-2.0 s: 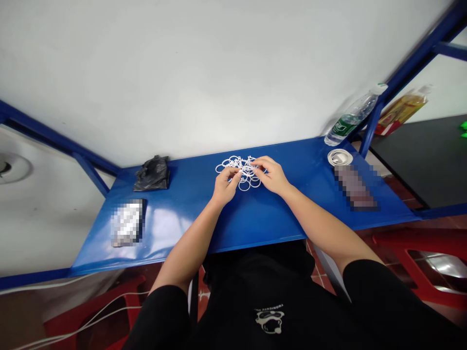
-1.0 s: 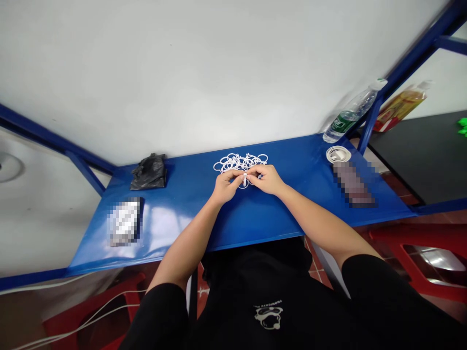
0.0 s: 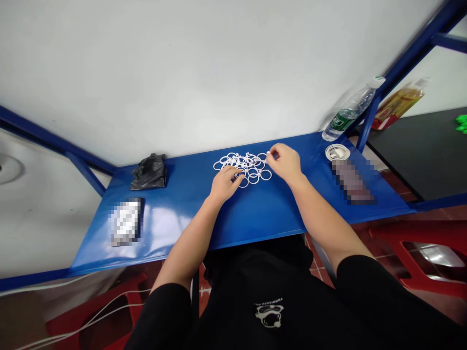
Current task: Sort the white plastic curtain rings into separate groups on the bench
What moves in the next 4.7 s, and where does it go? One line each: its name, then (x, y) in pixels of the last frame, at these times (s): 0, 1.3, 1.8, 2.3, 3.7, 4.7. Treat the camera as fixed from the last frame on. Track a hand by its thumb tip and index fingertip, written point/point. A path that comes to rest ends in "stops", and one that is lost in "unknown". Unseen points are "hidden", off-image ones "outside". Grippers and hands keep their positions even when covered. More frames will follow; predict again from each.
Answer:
white plastic curtain ring: (273, 156) (284, 160) stops
white plastic curtain ring: hidden (246, 182) (247, 182) (246, 182) (284, 159) (287, 164)
left hand: (243, 175)/(243, 173) (245, 178)/(247, 179) (246, 177)/(247, 178) (246, 177)/(247, 179) (254, 186)/(257, 183) (240, 171)/(242, 169)
right hand: (268, 155)/(268, 157) (247, 177)/(246, 176) (247, 176)/(247, 177) (248, 178)/(247, 179) (283, 157)/(282, 157) (255, 171)/(252, 169)

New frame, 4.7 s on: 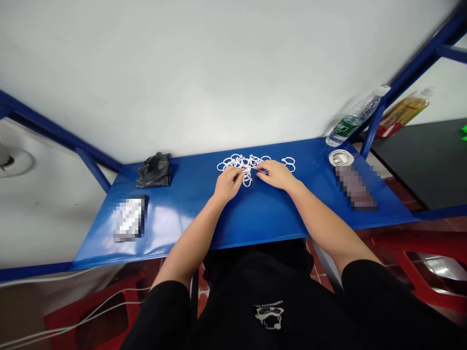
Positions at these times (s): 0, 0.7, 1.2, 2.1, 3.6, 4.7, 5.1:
white plastic curtain ring: hidden (263, 177) (252, 176) (253, 180) (289, 163) stops
white plastic curtain ring: hidden hidden hidden hidden (255, 161) (251, 179) (251, 178)
left hand: (243, 172)/(245, 171) (244, 173)/(244, 168) (249, 175)/(246, 176) (250, 178)/(251, 180) (248, 176)/(248, 168) (249, 179)/(253, 175) (249, 178)/(251, 175)
right hand: (258, 173)/(255, 171) (263, 174)/(262, 176) (252, 176)/(249, 176) (250, 179)/(253, 179) (256, 166)/(256, 164) (249, 180)/(254, 183) (249, 179)/(251, 177)

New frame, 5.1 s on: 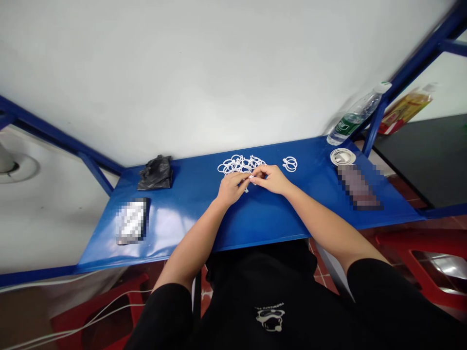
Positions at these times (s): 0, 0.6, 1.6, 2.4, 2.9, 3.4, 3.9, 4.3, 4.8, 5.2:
white plastic curtain ring: (252, 179) (252, 180) (251, 183) (282, 152) (286, 162) stops
white plastic curtain ring: hidden hidden hidden (264, 168) (264, 168) (263, 167) (259, 175) (258, 179) (253, 179) (252, 184)
right hand: (250, 179)/(251, 178) (250, 179)/(252, 178) (251, 179)/(253, 182) (279, 152)/(277, 150) (286, 160)/(287, 157) (259, 171)/(265, 161) (256, 180)/(253, 173) (256, 175)/(259, 183) (252, 178)/(249, 177) (250, 178)/(250, 181)

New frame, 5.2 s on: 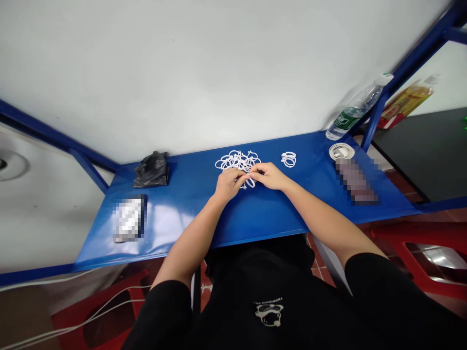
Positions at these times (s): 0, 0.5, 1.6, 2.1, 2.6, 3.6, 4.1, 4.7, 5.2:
white plastic curtain ring: (250, 181) (251, 177) (286, 157) (288, 158) (288, 158) (288, 158) (288, 158) hidden hidden
white plastic curtain ring: hidden hidden hidden (254, 163) (249, 166) (253, 178) (251, 176) (278, 152) (290, 158)
right hand: (249, 174)/(249, 177) (250, 173)/(250, 175) (284, 148)/(282, 147) (258, 171)/(255, 166) (252, 170)/(250, 172) (250, 173)/(249, 174) (250, 173)/(249, 173) (273, 156)/(272, 158) (259, 164)/(253, 157)

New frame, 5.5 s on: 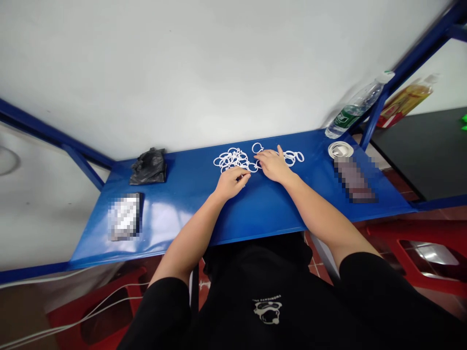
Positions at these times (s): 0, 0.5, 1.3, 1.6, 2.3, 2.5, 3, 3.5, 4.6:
white plastic curtain ring: (257, 148) (259, 147) (256, 160) (256, 161) (272, 155) stops
white plastic curtain ring: hidden hidden hidden hidden (243, 169) (245, 171) (246, 171) (275, 149) (278, 150)
right hand: (261, 162)/(251, 158) (251, 167)/(252, 151) (262, 161)/(255, 158) (260, 161)/(260, 163) (248, 170)/(243, 170) (248, 170)/(243, 171) (249, 172)/(246, 175) (277, 151)/(279, 153) (249, 172)/(246, 174)

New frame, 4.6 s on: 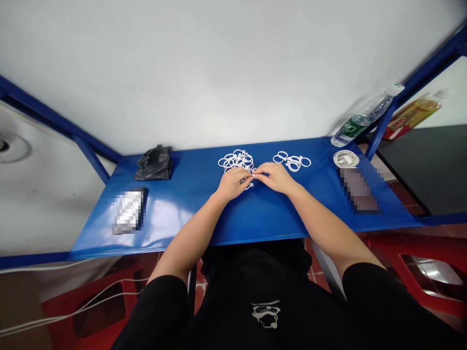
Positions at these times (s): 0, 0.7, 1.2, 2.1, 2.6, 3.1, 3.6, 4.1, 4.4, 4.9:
white plastic curtain ring: (253, 175) (254, 172) (280, 158) (287, 162) (287, 162) (287, 162) (287, 162) (287, 162) (287, 162) hidden
white plastic curtain ring: hidden hidden (248, 181) (251, 176) (253, 177) (253, 178) (253, 178) (253, 178) (257, 173) (265, 164)
left hand: (254, 177)/(252, 178) (252, 176)/(252, 177) (249, 186)/(251, 184) (249, 175)/(255, 174) (248, 174)/(253, 173) (249, 176)/(253, 172) (251, 176)/(252, 176) (250, 175)/(251, 176) (249, 173)/(250, 172) (248, 178)/(250, 177)
right hand: (253, 175)/(250, 177) (255, 171)/(253, 173) (277, 157)/(274, 157) (254, 174)/(251, 177) (254, 175)/(251, 178) (254, 174)/(249, 175) (255, 174)/(251, 176) (255, 174)/(251, 176) (257, 173)/(255, 174) (262, 167)/(260, 165)

